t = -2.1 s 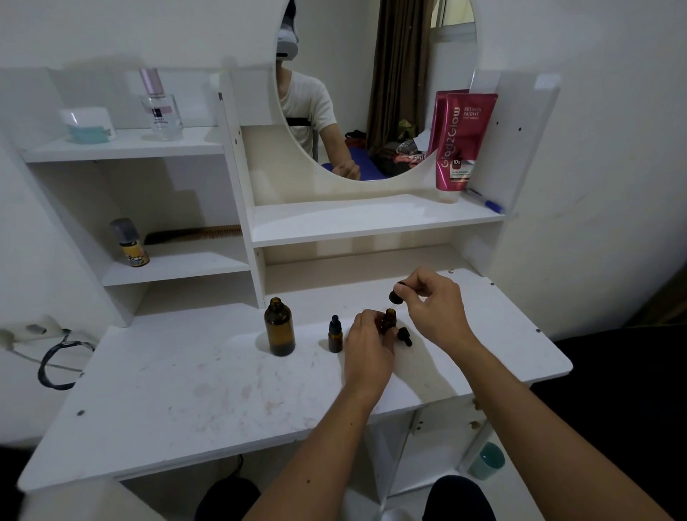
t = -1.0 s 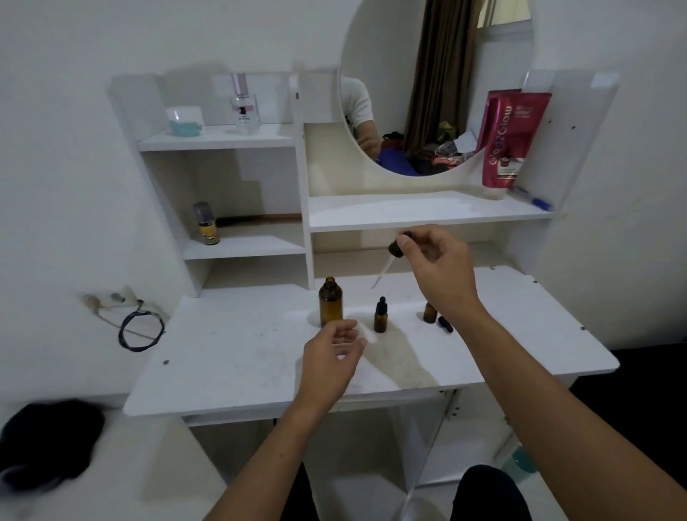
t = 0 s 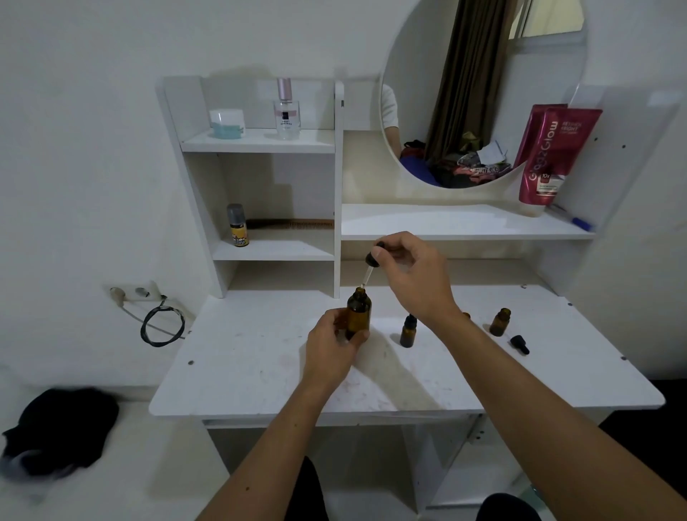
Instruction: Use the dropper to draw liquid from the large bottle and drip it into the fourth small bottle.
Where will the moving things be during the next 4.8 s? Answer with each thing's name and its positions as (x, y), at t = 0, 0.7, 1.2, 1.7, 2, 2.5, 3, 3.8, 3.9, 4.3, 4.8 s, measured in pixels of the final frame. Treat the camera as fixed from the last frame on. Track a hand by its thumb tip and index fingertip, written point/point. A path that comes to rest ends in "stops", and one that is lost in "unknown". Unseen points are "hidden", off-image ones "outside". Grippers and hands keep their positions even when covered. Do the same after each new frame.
large glass dropper with black cap: (374, 259) (362, 288) (361, 277) (415, 256) (478, 271) (498, 282) (474, 303) (473, 300) (479, 297) (477, 278) (395, 264)
left hand: (367, 329)/(349, 311) (367, 328)/(350, 310) (367, 329)/(348, 312) (401, 350)/(382, 335) (453, 359)/(440, 337) (473, 336)/(453, 312) (462, 331)/(462, 322) (462, 331)/(457, 317) (463, 332)/(450, 311) (452, 354)/(436, 327) (371, 346)/(344, 329)
right hand: (378, 251)/(377, 247) (367, 281)/(372, 289) (364, 269)/(362, 267) (425, 250)/(423, 244) (489, 264)/(488, 258) (510, 274)/(510, 272) (482, 295)/(483, 303) (483, 294)/(480, 293) (488, 290)/(485, 286) (488, 272)/(486, 266) (405, 256)/(404, 249)

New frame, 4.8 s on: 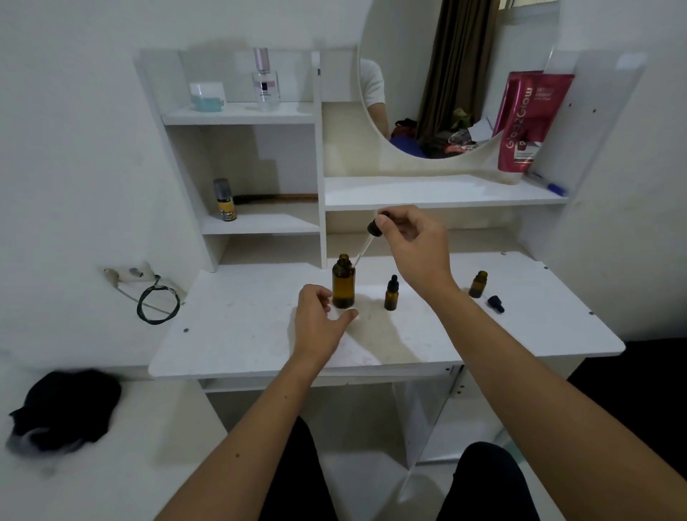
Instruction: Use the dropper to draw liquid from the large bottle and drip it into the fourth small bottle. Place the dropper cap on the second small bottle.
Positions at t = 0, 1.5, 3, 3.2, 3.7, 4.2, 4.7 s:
large glass dropper with black cap: (375, 229) (343, 256) stops
small black dropper cap: (454, 303) (454, 303) (479, 291) (481, 275) (454, 274) (447, 282) (446, 285)
left hand: (356, 309)/(330, 294) (377, 306)/(355, 293) (442, 293)/(439, 283) (443, 294)/(440, 287) (444, 295)/(440, 287) (440, 296)/(440, 289) (436, 296)/(439, 287)
right hand: (383, 219)/(382, 213) (452, 276)/(446, 270) (489, 296)/(489, 286) (491, 280)/(490, 269) (466, 272)/(457, 262) (454, 276)/(449, 268) (449, 278)/(445, 269)

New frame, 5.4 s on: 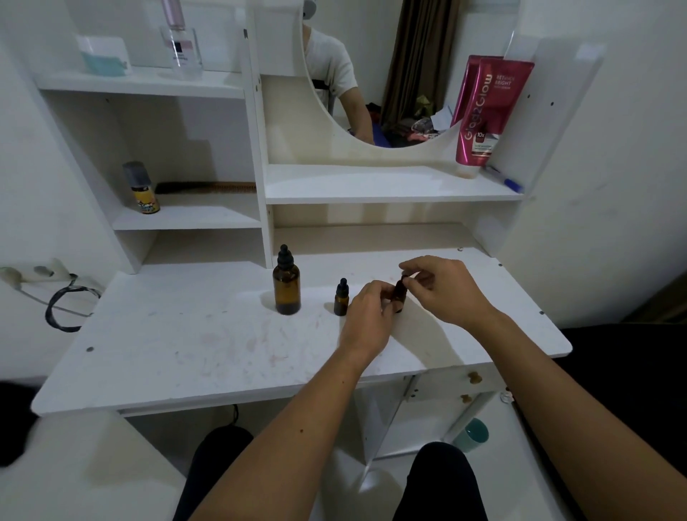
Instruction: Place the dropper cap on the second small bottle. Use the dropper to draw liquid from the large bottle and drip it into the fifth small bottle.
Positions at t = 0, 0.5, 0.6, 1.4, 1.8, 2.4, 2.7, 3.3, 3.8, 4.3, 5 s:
large glass dropper with black cap: (284, 257) (284, 257) (284, 257) (284, 257) (284, 257) (284, 257) (284, 257) (284, 259) (283, 251) (328, 214) (477, 247)
left hand: (390, 300)/(393, 290) (389, 301)/(395, 293) (387, 301)/(395, 293) (390, 301)/(394, 295) (392, 301)/(395, 295) (387, 313)/(378, 294) (352, 318)/(345, 308) (292, 294)/(276, 279) (294, 295)/(276, 279) (304, 305)/(270, 293) (445, 319)/(426, 292)
right hand: (408, 278)/(403, 268) (397, 285)/(408, 286) (398, 281)/(407, 282) (401, 286)/(401, 285) (399, 288)/(403, 286) (401, 287)/(405, 274) (381, 272)/(383, 259) (282, 254)/(284, 254) (278, 243)/(280, 242) (335, 206)/(337, 198) (486, 242)/(486, 236)

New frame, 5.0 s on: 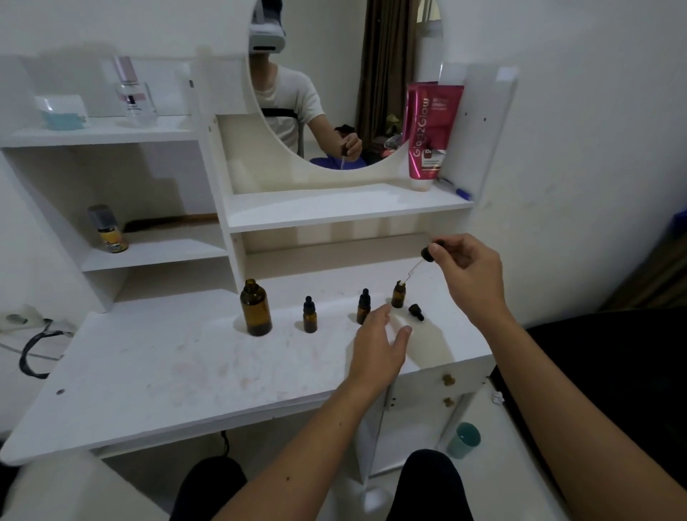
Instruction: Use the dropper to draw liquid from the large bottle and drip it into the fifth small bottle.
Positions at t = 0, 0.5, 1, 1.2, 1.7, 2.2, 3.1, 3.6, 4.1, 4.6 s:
large glass dropper with black cap: (427, 255) (414, 261) (411, 272) (408, 274) (416, 257) (361, 248) (257, 255) (255, 277) (258, 244) (372, 251)
left hand: (408, 326)/(390, 301) (409, 305)/(397, 289) (401, 300)/(401, 292) (402, 301)/(402, 294) (402, 304)/(392, 288) (342, 340)/(338, 320) (264, 321)/(247, 305) (263, 320)/(247, 304) (261, 328)/(234, 309) (341, 342)/(335, 328)
right hand: (433, 249)/(433, 244) (417, 256)/(419, 252) (414, 263)/(413, 264) (412, 266)/(412, 269) (421, 249)/(419, 247) (362, 240)/(362, 234) (248, 246)/(249, 243) (246, 268)/(247, 273) (252, 238)/(249, 231) (372, 245)/(372, 236)

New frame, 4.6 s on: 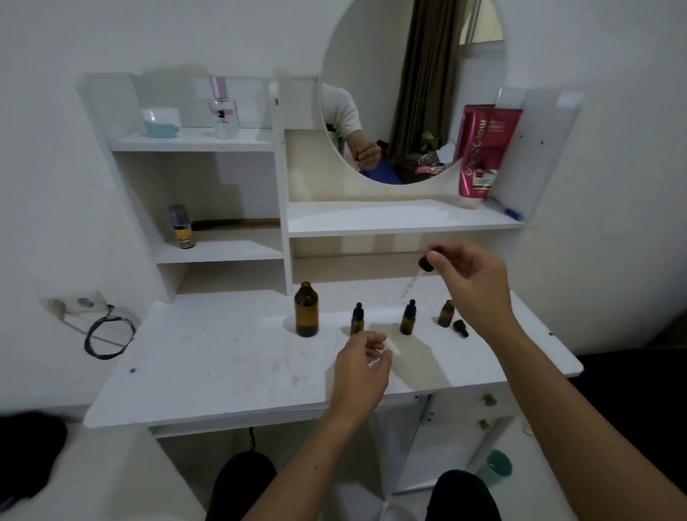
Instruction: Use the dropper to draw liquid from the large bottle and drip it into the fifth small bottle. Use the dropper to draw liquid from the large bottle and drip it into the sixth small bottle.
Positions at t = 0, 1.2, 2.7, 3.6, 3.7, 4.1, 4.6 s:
large glass dropper with black cap: (426, 263) (464, 289) (416, 265) (323, 242) (320, 245) (307, 263) (305, 284)
left hand: (389, 350)/(383, 336) (448, 316)/(448, 308) (389, 349)/(390, 334) (316, 319)/(298, 302) stops
right hand: (432, 257)/(431, 249) (467, 286)/(465, 288) (424, 257)/(422, 252) (331, 232)/(329, 228) (325, 234)/(324, 230) (308, 255)/(308, 252) (305, 277)/(305, 281)

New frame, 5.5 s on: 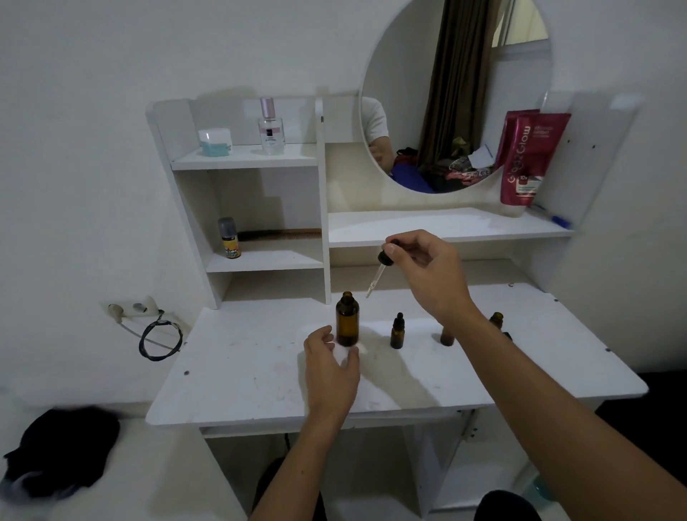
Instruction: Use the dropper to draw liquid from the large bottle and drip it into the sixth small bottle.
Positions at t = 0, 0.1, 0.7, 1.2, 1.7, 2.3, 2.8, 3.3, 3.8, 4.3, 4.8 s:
large glass dropper with black cap: (385, 258) (402, 260) (551, 277) (532, 281) (512, 297) (508, 300) (518, 289) (504, 278) (399, 267) (358, 262) (348, 296)
left hand: (355, 347)/(332, 327) (369, 351)/(352, 334) (500, 368)/(482, 335) (503, 334)/(483, 311) (494, 329)/(492, 320) (492, 331)/(493, 321) (495, 336)/(486, 317) (469, 360)/(455, 336) (356, 342)/(335, 331) (348, 335)/(335, 315) (347, 333)/(335, 316)
right hand: (390, 250)/(389, 243) (408, 253)/(406, 246) (561, 269)/(557, 264) (539, 277)/(537, 273) (515, 294)/(514, 295) (511, 294)/(511, 299) (522, 284)/(522, 280) (510, 271)/(510, 267) (405, 259)/(403, 254) (362, 254)/(361, 251) (347, 292)/(346, 284)

